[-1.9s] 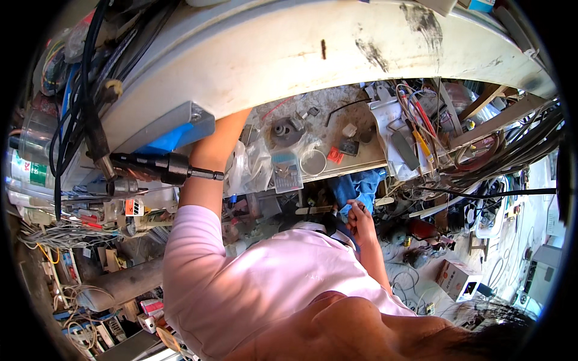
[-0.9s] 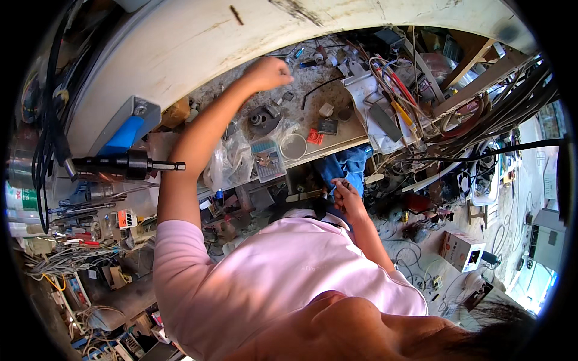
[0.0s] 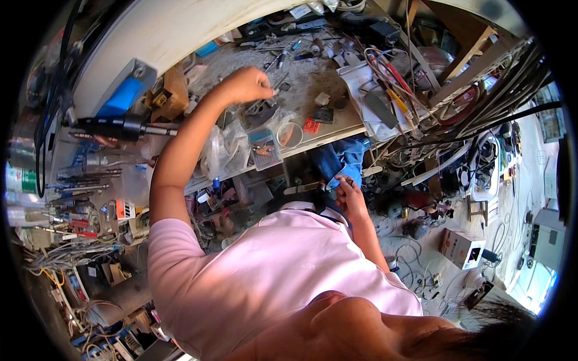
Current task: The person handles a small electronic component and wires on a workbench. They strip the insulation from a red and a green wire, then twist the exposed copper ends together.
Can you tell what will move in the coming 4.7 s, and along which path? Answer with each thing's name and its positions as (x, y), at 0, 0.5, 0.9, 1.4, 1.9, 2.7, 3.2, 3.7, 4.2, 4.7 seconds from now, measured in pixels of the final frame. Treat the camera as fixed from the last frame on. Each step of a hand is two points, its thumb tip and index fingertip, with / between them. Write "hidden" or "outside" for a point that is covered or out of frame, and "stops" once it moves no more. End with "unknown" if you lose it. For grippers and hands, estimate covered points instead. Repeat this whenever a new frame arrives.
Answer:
small dark metal hand tool: (346, 187) (340, 185) (340, 183) (345, 183) (340, 180) (354, 188) (349, 178) (315, 106) (311, 141) (311, 150)
small clear plastic bag: hidden hidden hidden hidden hidden hidden hidden (301, 109) (284, 107) (284, 107)
left hand: (272, 95)/(265, 92) (263, 131)/(254, 127) (256, 77)/(247, 76) (271, 67)/(261, 65) (247, 81)/(243, 87) (277, 44)/(275, 41) (274, 55)/(268, 59) (297, 93)/(292, 99) (283, 44)/(278, 42) (276, 48)/(272, 48)
right hand: (342, 178)/(336, 178) (334, 177)/(329, 177) (332, 176)/(328, 176) (339, 176)/(334, 176) (334, 173)/(329, 173) (349, 180)/(344, 180) (345, 172)/(338, 172) (324, 91)/(312, 85) (314, 119)/(306, 118) (308, 131)/(301, 130)

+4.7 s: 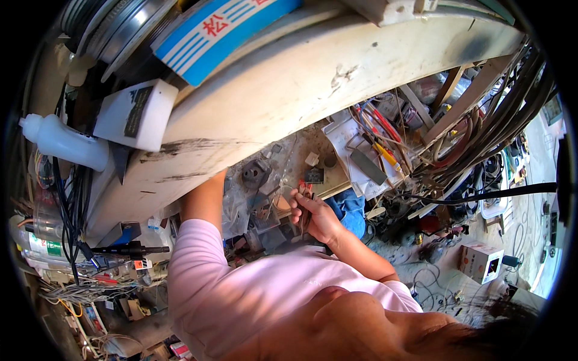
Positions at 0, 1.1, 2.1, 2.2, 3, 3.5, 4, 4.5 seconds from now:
small dark metal hand tool: (304, 212) (310, 219) (273, 247) (273, 247) (276, 257) (286, 258) (316, 250) (310, 248)
metal hex key: hidden hidden (100, 263) (99, 261) (99, 242) hidden hidden hidden
left hand: (267, 103)/(263, 102) (271, 104)/(267, 103) (92, 278)/(87, 282) (91, 274)/(85, 277) (92, 261)/(85, 260) (240, 151)/(237, 141) (228, 106)/(229, 100) (243, 118)/(243, 109)
right hand: (300, 194)/(293, 193) (305, 203)/(299, 200) (262, 236)/(259, 236) (263, 236)/(260, 236) (265, 243)/(261, 243) (276, 244)/(272, 244) (309, 233)/(303, 232) (304, 229)/(298, 228)

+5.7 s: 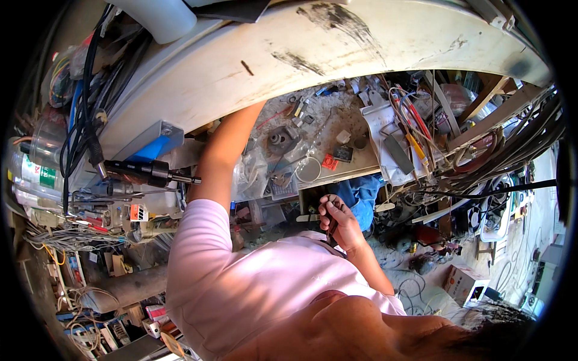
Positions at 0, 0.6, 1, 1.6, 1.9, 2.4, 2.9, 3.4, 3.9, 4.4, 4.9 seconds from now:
small dark metal hand tool: hidden (331, 220) (328, 221) (332, 220) (334, 216) (347, 191) (359, 200) (352, 209) (350, 204) (355, 202) (347, 203)
left hand: (291, 84)/(281, 83) (262, 58)/(275, 60) (267, 69)/(270, 70) (284, 84)/(280, 81) (293, 92)/(290, 90) (328, 181)/(329, 191) (321, 125)/(317, 121) (294, 78)/(293, 72) (298, 79)/(295, 75) (300, 75)/(294, 72) (285, 92)/(280, 91)

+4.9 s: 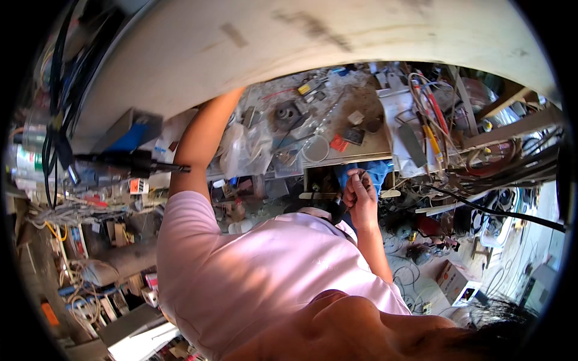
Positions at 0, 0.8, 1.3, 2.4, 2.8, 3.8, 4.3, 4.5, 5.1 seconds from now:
small dark metal hand tool: (353, 188) (333, 194) (358, 200) (337, 197) (332, 202) (340, 210) stops
long black strip: hidden (303, 69) (320, 63) stops
left hand: (296, 65)/(291, 64) (255, 94)/(253, 95) (326, 33)/(326, 33) (210, 133)/(207, 136) (234, 126)/(233, 125) (313, 27)/(318, 32) (348, 48)/(333, 46) (345, 47)/(332, 43) (333, 34)/(330, 32)
right hand: (356, 175)/(351, 174) (330, 182)/(326, 180) (362, 186)/(356, 185) (337, 180)/(332, 180) (340, 179)/(333, 180) (344, 191)/(339, 193) stops

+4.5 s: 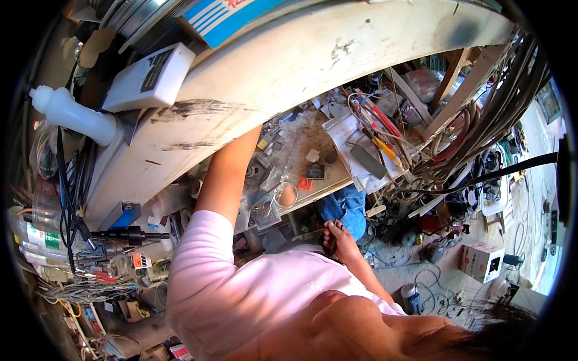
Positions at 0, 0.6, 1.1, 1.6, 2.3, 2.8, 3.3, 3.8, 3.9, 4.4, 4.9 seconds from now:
small dark metal hand tool: (331, 239) (330, 239) (332, 238) (333, 239) (329, 237) (331, 238) (318, 235) (302, 243) (298, 246) (305, 252) (309, 246)
red-handled screwdriver: hidden hidden hidden hidden hidden hidden (228, 161) (115, 281) (107, 268) (104, 258) (104, 258)
left hand: (294, 91)/(282, 91) (281, 82)/(278, 80) (256, 97)/(252, 100) (296, 91)/(295, 84) (298, 82)/(303, 86) (308, 91)/(308, 84) (228, 144)/(240, 158) (138, 273)/(134, 260) (127, 264)/(123, 250) (154, 247)/(162, 240) (192, 212)/(193, 201)
right hand: (330, 223)/(328, 225) (328, 224)/(325, 225) (330, 222)/(327, 224) (331, 223)/(328, 224) (327, 221)/(323, 222) (328, 221)/(325, 223) (311, 222)/(310, 225) (291, 233)/(290, 236) (288, 236)/(287, 239) (297, 239)/(296, 241) (302, 234)/(297, 233)

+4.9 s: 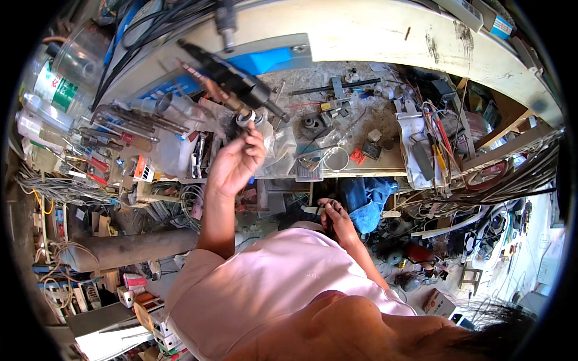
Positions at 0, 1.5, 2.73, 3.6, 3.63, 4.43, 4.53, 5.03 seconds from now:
small dark metal hand tool: (329, 218) (338, 213) (341, 215) (342, 216) (341, 216) (353, 220) stops
left hand: (243, 134)/(250, 123) (296, 65)/(292, 64) (329, 65)/(323, 62) (345, 66)/(340, 63) (344, 70)/(338, 67) (384, 65)/(383, 54) (385, 69)/(383, 56) (367, 83)/(364, 72)
right hand: (327, 205)/(322, 202) (336, 202)/(329, 201) (340, 203)/(333, 203) (341, 204)/(334, 204) (341, 203)/(334, 203) (353, 210)/(347, 208) stops

